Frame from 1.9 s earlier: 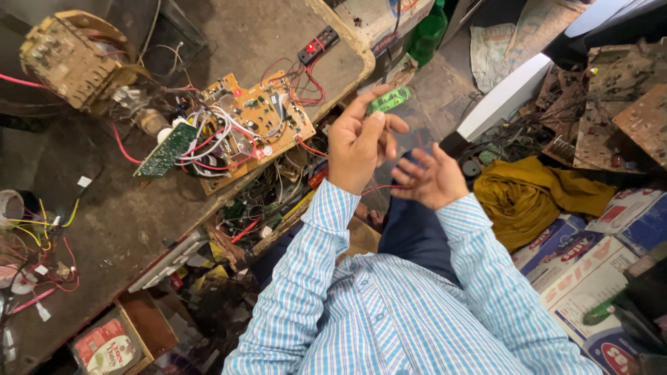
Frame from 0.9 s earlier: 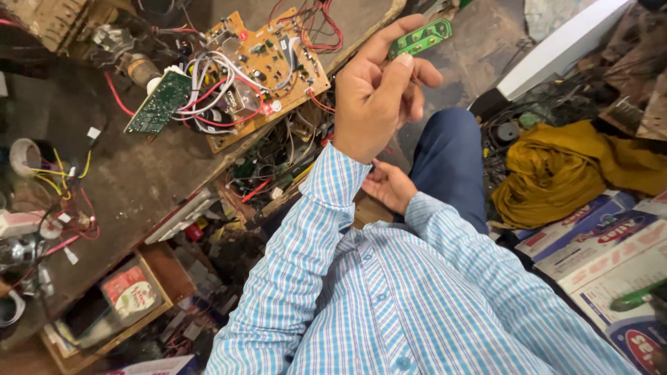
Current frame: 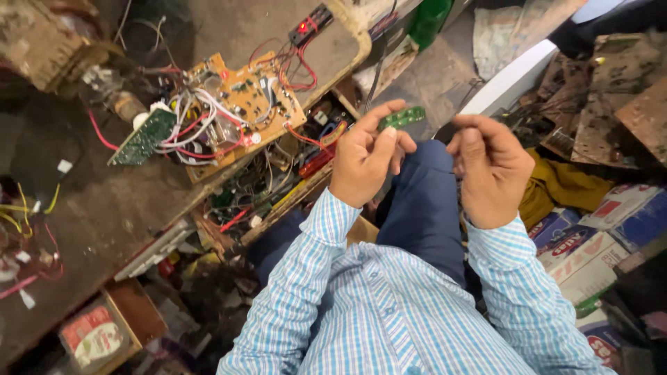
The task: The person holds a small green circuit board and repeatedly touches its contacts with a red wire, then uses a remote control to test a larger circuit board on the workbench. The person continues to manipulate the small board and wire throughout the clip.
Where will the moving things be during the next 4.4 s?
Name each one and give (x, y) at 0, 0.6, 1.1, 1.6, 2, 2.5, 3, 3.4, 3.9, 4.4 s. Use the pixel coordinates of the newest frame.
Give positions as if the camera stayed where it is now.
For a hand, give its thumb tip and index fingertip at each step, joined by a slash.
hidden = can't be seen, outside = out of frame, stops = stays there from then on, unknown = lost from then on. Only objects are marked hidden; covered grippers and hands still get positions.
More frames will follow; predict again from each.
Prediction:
small green circuit board: (402, 118) (381, 127) (374, 126) (379, 127) (379, 123) (378, 121) (378, 121) (379, 120) (376, 113) (368, 112)
thin red wire: (454, 156) (378, 148) (379, 141) (375, 146) (379, 141) (382, 156) (379, 143) (377, 152) (361, 169) (375, 164)
left hand: (392, 129)/(401, 104) (372, 136)/(387, 115) (371, 137)/(385, 114) (370, 136)/(384, 113) (370, 134)/(384, 110) (369, 132)/(383, 109) (368, 131)/(381, 108) (369, 131)/(382, 108) (363, 125)/(378, 100) (357, 130)/(371, 95)
right hand: (466, 133)/(468, 118) (386, 137)/(389, 127) (385, 131)/(388, 119) (380, 137)/(381, 124) (386, 132)/(389, 121) (395, 128)/(398, 119) (387, 136)/(390, 125) (385, 133)/(389, 125) (372, 176)/(371, 169) (387, 151)/(389, 143)

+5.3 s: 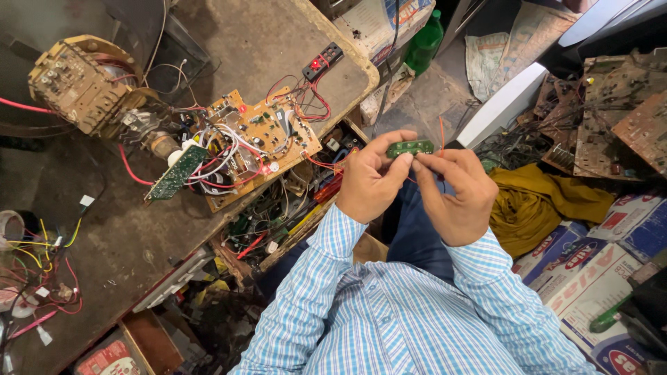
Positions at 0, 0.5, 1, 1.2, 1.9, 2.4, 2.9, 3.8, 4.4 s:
small green circuit board: (411, 148) (407, 148) (400, 141) (403, 140) (400, 146) (399, 151) stops
thin red wire: (413, 180) (426, 168) (407, 182) (402, 185) (403, 184) (408, 182) (409, 181) (408, 179) (402, 160)
right hand: (419, 164)/(425, 154) (448, 148)/(452, 138) (420, 161)/(427, 152) (416, 163)/(422, 153) (415, 167)/(420, 156) (420, 163)/(420, 148) (413, 161)/(414, 147) stops

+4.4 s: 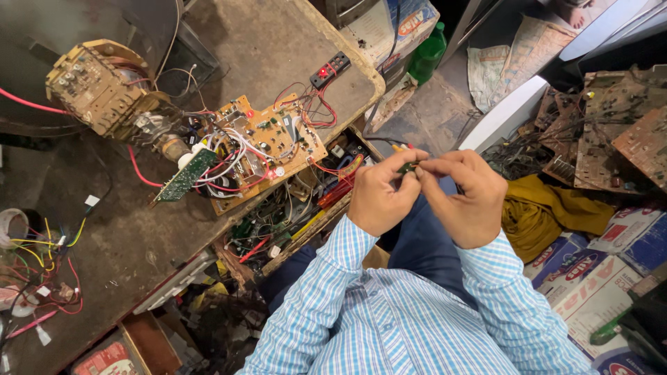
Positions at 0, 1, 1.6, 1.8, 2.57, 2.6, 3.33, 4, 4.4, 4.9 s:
small green circuit board: (407, 167) hidden (388, 137) (386, 129) (389, 121) (389, 121) (403, 165) (412, 172) (413, 173) (410, 166)
thin red wire: (419, 175) hidden (418, 186) (383, 194) (386, 204) (390, 208) (440, 205) (446, 187) (445, 187) (433, 200)
left hand: (415, 171)/(422, 153) (414, 198)/(426, 182) (382, 143)/(393, 125) (380, 136)/(390, 118) (383, 128)/(391, 108) (383, 128)/(391, 109) (399, 169)/(408, 153) (413, 177)/(422, 161) (415, 178)/(423, 161) (407, 170)/(415, 154)
right hand: (424, 172)/(428, 162) (431, 201)/(439, 195) (460, 155)/(472, 141) (456, 194)/(462, 186) (395, 186)/(392, 184) (402, 189)/(397, 186) (459, 188)/(457, 180) (428, 182)/(433, 172) (427, 182)/(433, 173) (437, 181)/(436, 177)

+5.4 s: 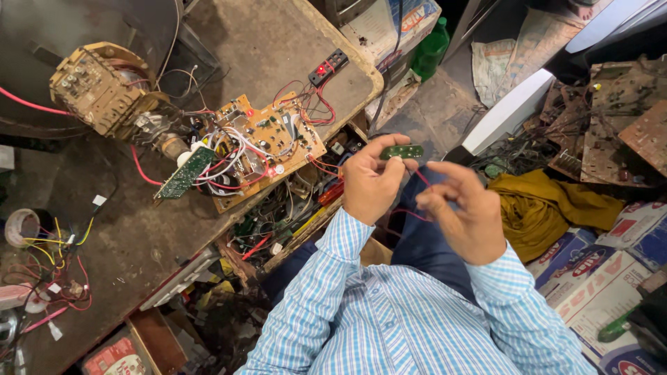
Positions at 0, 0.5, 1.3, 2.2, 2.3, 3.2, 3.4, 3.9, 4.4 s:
small green circuit board: (402, 152) (406, 157) (408, 158) (405, 155) (402, 150) (411, 149) (413, 150) (408, 152) (412, 164)
thin red wire: (415, 214) (418, 198) (418, 197) (421, 195) (414, 191) (417, 198) (416, 198) (433, 196) (423, 201)
left hand: (398, 156)/(407, 140) (406, 162)/(413, 146) (410, 165)/(418, 148) (401, 160)/(410, 143) (399, 157)/(408, 139) (407, 163)/(416, 134) (411, 161)/(418, 136) (408, 160)/(413, 140) (409, 171)/(417, 152)
right hand: (423, 193)/(427, 171) (422, 168)/(425, 157) (423, 169)/(425, 157) (429, 177)/(432, 167) (424, 194)/(424, 185) (419, 170)/(428, 162) (421, 169)/(429, 160) (456, 169)/(476, 148) (459, 172)/(460, 159)

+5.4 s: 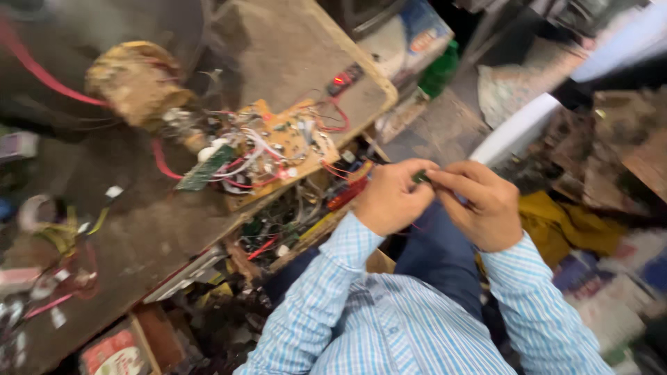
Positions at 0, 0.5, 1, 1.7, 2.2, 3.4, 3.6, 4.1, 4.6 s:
small green circuit board: (421, 177) (431, 162) (429, 164) (409, 154) (408, 160) (416, 184) (425, 188) stops
thin red wire: (419, 226) (414, 220) (419, 223) (416, 195) (434, 200) (443, 226) (447, 226) (448, 217) (461, 198)
left hand: (430, 185)/(436, 171) (440, 175)/(443, 159) (438, 176)/(442, 160) (409, 162)/(411, 142) (408, 170)/(409, 148) (417, 189)/(419, 171) (427, 194)/(428, 176) (430, 192)/(434, 176) (433, 196)/(437, 182)
right hand: (441, 187)/(436, 172) (444, 170)/(440, 157) (442, 172)/(436, 159) (444, 196)/(451, 159) (427, 262)/(418, 251) (486, 201)/(473, 197) (491, 203)/(486, 189) (455, 200)/(456, 194) (444, 197)/(449, 189)

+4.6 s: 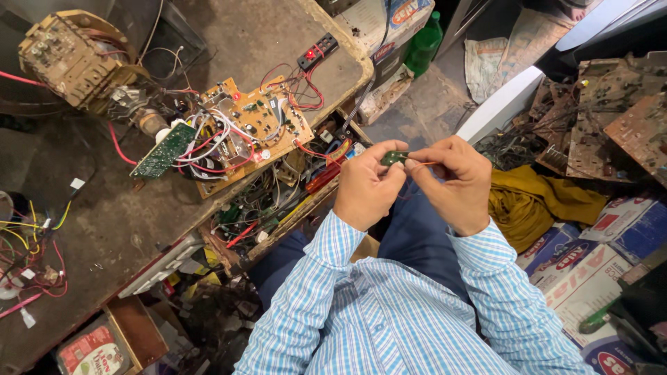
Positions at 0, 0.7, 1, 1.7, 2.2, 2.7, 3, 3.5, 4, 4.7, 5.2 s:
thin red wire: (427, 165) (425, 168) (423, 163) (424, 163) (430, 163) (430, 163) (435, 163) (396, 188) (401, 191) stops
left hand: (400, 164)/(405, 150) (403, 166)/(406, 149) (404, 164)/(406, 147) (405, 164)/(408, 148) (408, 164)/(410, 149) (408, 163)/(410, 150) (405, 165)/(409, 148) (390, 153)/(396, 134) (390, 160)/(397, 141) (392, 163)/(400, 145) (394, 163)/(400, 148)
right hand: (410, 164)/(414, 155) (410, 166)/(412, 157) (410, 162)/(412, 157) (409, 160)/(413, 153) (412, 157)/(418, 152) (413, 157)/(418, 153) (419, 156)/(422, 151) (418, 215)/(407, 197) (415, 155)/(413, 144) (412, 155)/(413, 146) (401, 165)/(423, 134)

